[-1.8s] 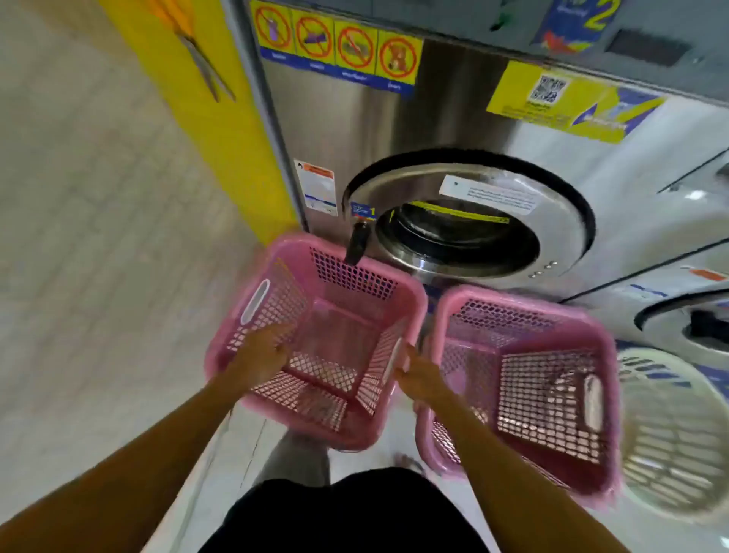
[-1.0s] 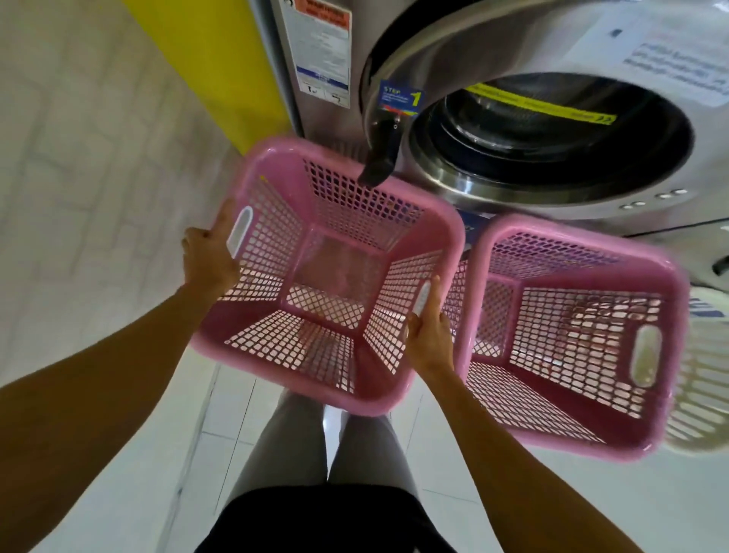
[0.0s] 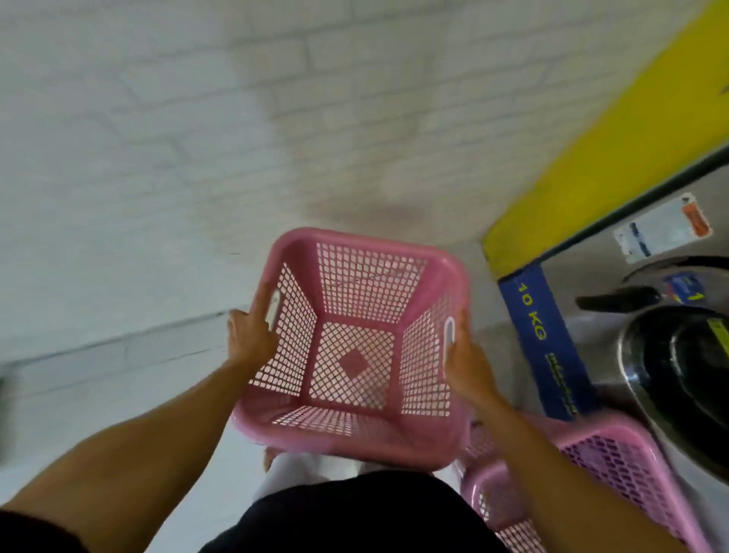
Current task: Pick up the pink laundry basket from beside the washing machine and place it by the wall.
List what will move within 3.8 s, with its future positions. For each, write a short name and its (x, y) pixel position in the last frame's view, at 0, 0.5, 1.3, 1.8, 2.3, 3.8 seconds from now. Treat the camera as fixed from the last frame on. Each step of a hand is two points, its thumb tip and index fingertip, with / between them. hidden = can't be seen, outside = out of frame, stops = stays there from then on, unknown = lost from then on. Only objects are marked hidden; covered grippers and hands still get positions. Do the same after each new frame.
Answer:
pink laundry basket: (355, 349) (223, 401) (13, 481) (5, 471) (24, 438) (91, 389)
left hand: (267, 326)/(269, 277) (46, 481)/(11, 431) outside outside outside outside
right hand: (447, 339)/(461, 307) (257, 369)/(251, 328) outside outside outside outside

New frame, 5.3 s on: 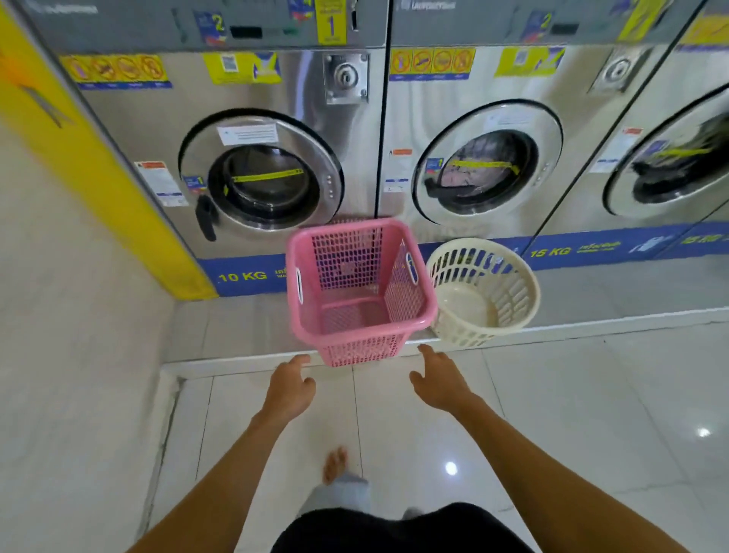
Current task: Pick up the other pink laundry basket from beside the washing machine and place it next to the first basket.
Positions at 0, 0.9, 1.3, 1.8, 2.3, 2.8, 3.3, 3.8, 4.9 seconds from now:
pink laundry basket: (359, 291) (359, 291) (361, 288) (362, 295) (332, 351) (259, 535) outside outside outside
left hand: (308, 384)/(308, 360) (313, 290)/(310, 279) (300, 281)/(293, 261) (293, 306)/(280, 277) (276, 401)/(228, 390) outside outside outside outside
right hand: (412, 373)/(421, 347) (415, 269)/(422, 251) (410, 266)/(416, 242) (409, 259)/(407, 231) (351, 280)/(328, 252) (253, 415)/(212, 394) outside outside outside

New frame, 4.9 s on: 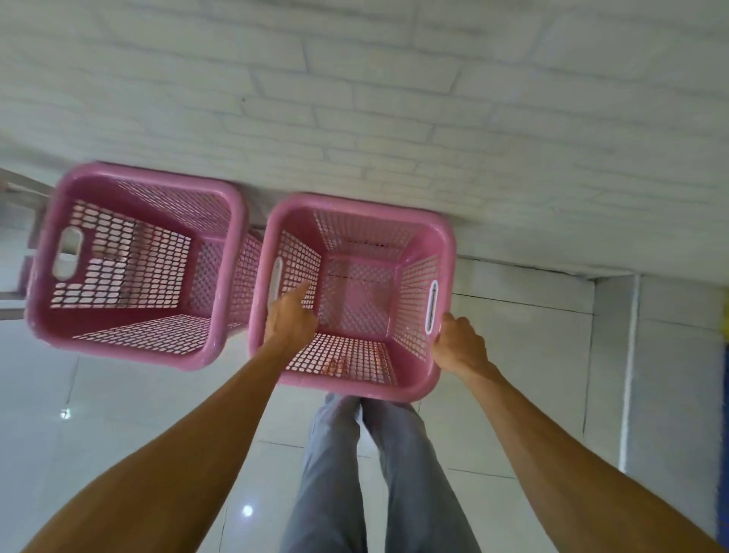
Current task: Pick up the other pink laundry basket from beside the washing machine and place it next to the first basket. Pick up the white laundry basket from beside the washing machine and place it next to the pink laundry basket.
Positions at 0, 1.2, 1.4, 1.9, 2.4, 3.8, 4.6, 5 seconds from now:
pink laundry basket: (353, 296) (339, 290) stops
left hand: (300, 319)/(309, 282) outside outside outside outside outside outside outside
right hand: (432, 333)/(443, 324) outside outside outside outside outside outside outside

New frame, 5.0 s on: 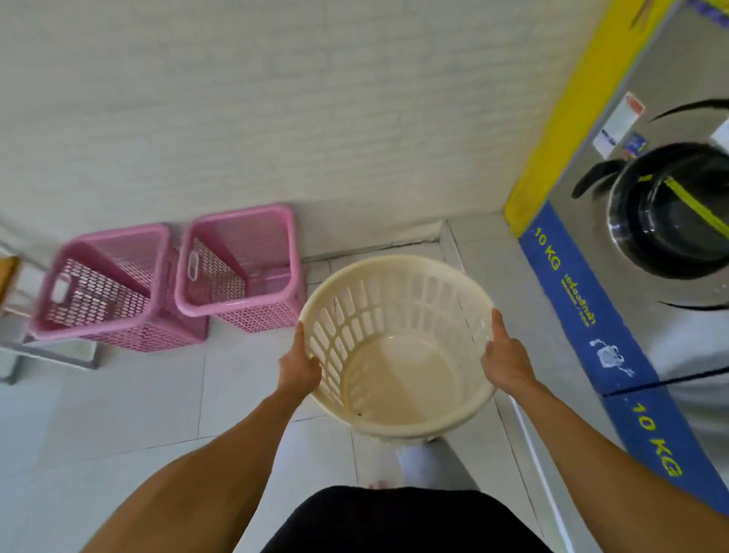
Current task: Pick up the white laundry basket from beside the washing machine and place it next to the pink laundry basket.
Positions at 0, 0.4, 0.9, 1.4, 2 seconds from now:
round white laundry basket: (398, 347) (367, 273) (368, 253) (360, 261) (351, 263)
left hand: (314, 357)/(301, 319) (298, 288)/(281, 260) (319, 267)/(298, 250) (320, 280)/(304, 263) (316, 285)/(300, 271)
right hand: (489, 346)/(500, 309) (438, 253)/(438, 229) (420, 223)/(417, 209) (402, 243)/(400, 228) (393, 254)/(391, 234)

